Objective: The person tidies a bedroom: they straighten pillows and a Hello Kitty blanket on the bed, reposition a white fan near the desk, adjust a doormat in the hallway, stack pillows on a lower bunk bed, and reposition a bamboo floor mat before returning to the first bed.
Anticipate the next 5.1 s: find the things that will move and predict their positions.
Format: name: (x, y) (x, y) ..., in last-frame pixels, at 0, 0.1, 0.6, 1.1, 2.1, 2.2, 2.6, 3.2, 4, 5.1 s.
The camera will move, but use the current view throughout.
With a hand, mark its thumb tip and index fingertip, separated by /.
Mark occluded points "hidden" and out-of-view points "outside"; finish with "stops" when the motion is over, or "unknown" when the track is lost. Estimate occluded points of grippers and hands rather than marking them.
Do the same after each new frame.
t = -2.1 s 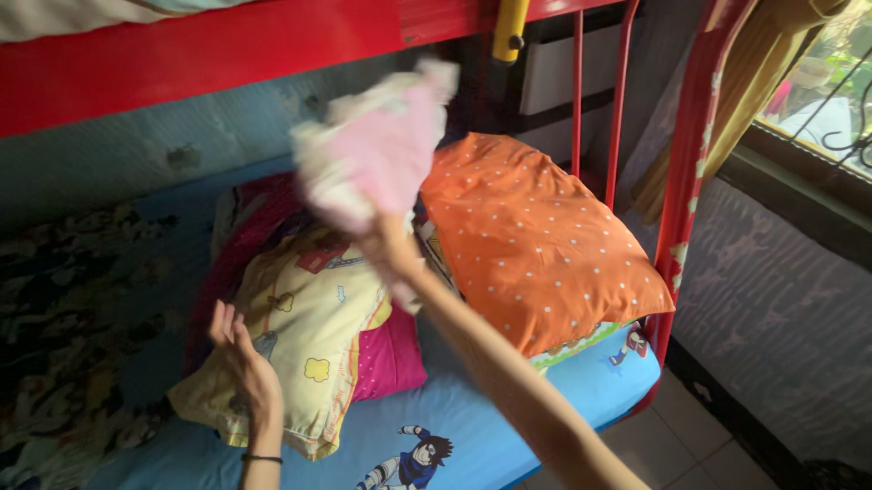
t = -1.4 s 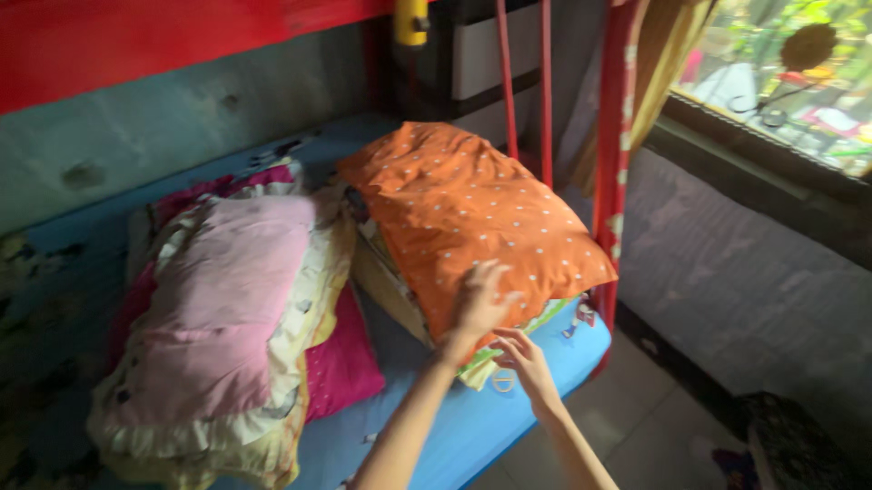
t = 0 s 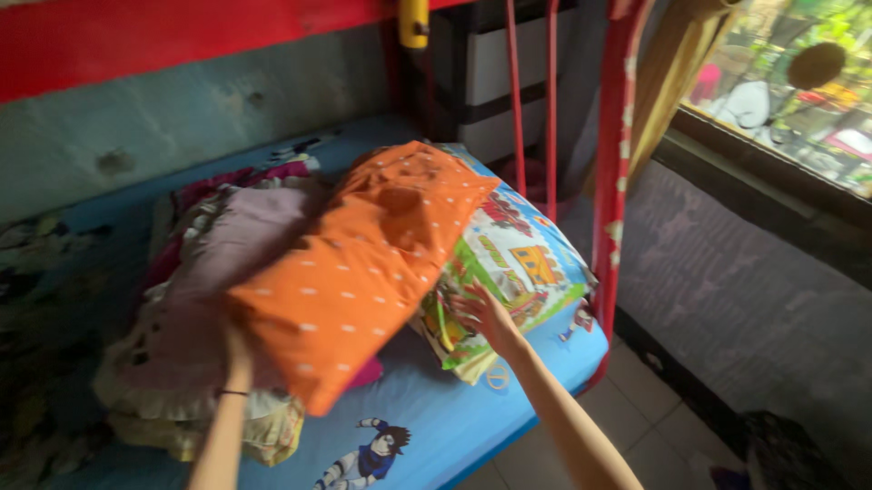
orange polka-dot pillow: (361, 265) (385, 259) (246, 249) (212, 357) stops
train-print pillow: (504, 265) (504, 265) (504, 265) (471, 240) (372, 180) (288, 181) (256, 224) (253, 240) stops
blue and yellow striped pillow: (470, 367) (470, 367) (470, 367) (470, 367) (470, 367) (470, 367) (470, 367) (470, 367) (364, 230) (411, 254)
left hand: (243, 303)/(245, 284) (304, 316)/(303, 294) (229, 348)/(239, 335) (449, 335)/(444, 307) (308, 238)/(307, 222) (252, 272)/(252, 264) (234, 334)/(228, 332) (492, 376)/(471, 326) (393, 343)/(374, 331) (391, 300)/(386, 278)
right hand: (480, 288)/(465, 288) (442, 249)/(425, 251) (234, 202)/(212, 198) (554, 294)/(564, 297) (351, 148)/(346, 153) (230, 172)/(229, 167) (295, 337)/(280, 303) (526, 320)/(527, 326) (305, 309)/(290, 270) (448, 290)/(446, 253)

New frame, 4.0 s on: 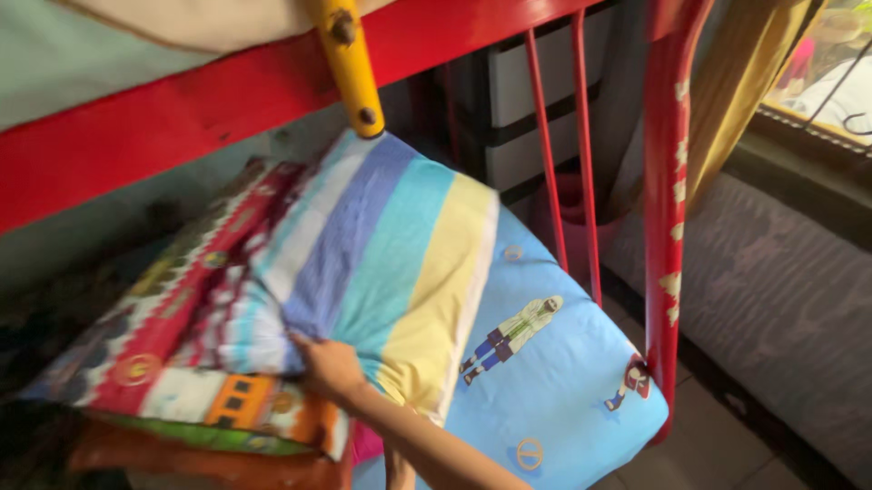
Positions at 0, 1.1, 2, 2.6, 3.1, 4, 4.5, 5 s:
blue and yellow striped pillow: (368, 279) (414, 311) (414, 311) (414, 311) hidden hidden hidden hidden
left hand: (406, 396)/(388, 381) (387, 371)/(381, 346) outside unknown
right hand: (305, 372)/(290, 329) (453, 356)/(451, 310) outside/(453, 456) outside unknown

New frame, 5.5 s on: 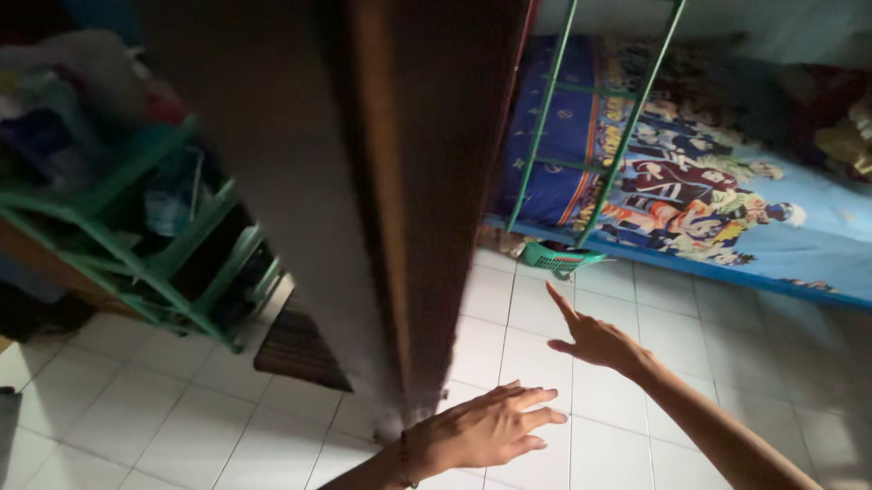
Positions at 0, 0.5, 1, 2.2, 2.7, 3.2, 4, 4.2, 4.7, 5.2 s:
left hand: (543, 449)/(560, 420) outside/(435, 475) outside/(210, 467) outside outside unknown
right hand: (553, 347)/(558, 284) (478, 463)/(487, 410) (297, 437)/(302, 396) outside outside unknown

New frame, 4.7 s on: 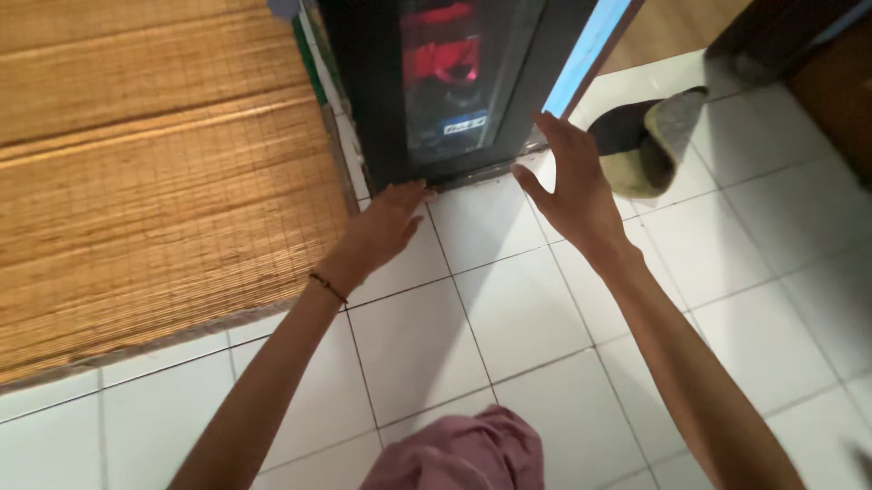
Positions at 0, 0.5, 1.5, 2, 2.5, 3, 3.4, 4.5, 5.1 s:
bamboo floor mat: (150, 177) (150, 177) (251, 270) (271, 224) (268, 133) (255, 119) (184, 200) (139, 109) (139, 109)
left hand: (420, 221)/(427, 190) (382, 280)/(384, 259) (321, 304)/(312, 285) (274, 418)/(257, 406) (276, 431)/(258, 420) (280, 433)/(259, 421) (282, 432)/(260, 421) (317, 344)/(303, 329) (264, 310)/(249, 287)
right hand: (515, 171)/(538, 113) (429, 245)/(434, 209) (348, 295)/(332, 266) (329, 225)/(320, 213) (270, 124)/(256, 107) (258, 110)/(249, 92) (307, 196)/(282, 173) (389, 286)/(357, 285) (333, 246)/(316, 228)

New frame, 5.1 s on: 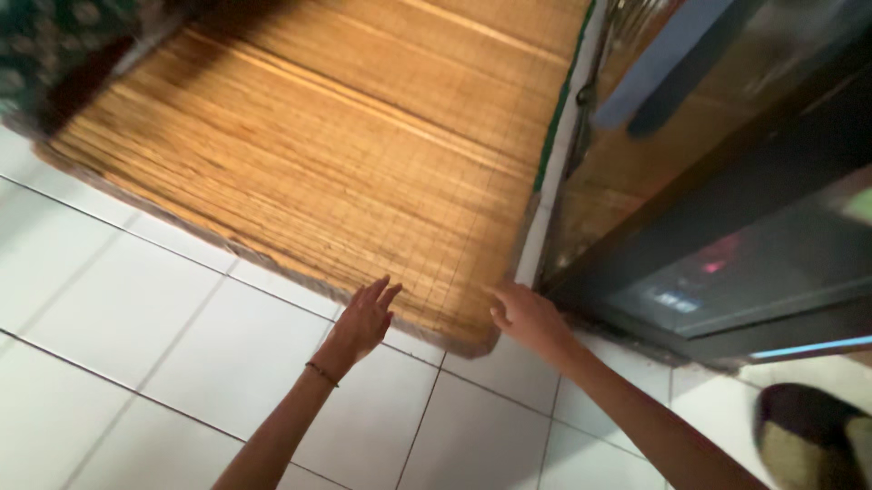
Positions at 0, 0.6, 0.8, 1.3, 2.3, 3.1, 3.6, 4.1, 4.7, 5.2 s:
left hand: (392, 312)/(396, 285) (343, 149)/(360, 89) (246, 111)/(269, 52) outside outside outside outside outside outside outside
right hand: (493, 310)/(490, 284) (614, 44)/outside outside unknown

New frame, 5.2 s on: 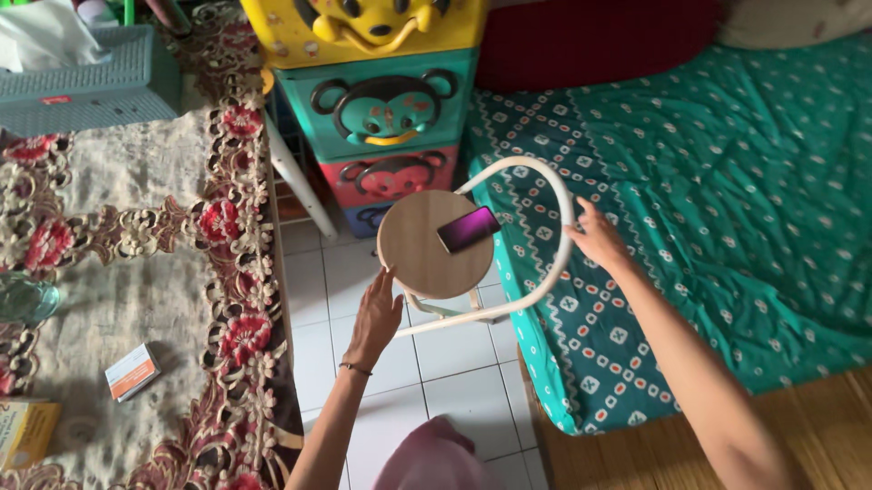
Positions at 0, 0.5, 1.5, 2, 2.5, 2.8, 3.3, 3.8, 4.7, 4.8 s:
left hand: (399, 298)/(391, 267) (411, 285)/(403, 250) outside unknown
right hand: (561, 226)/(578, 191) (547, 293)/(565, 248) outside unknown

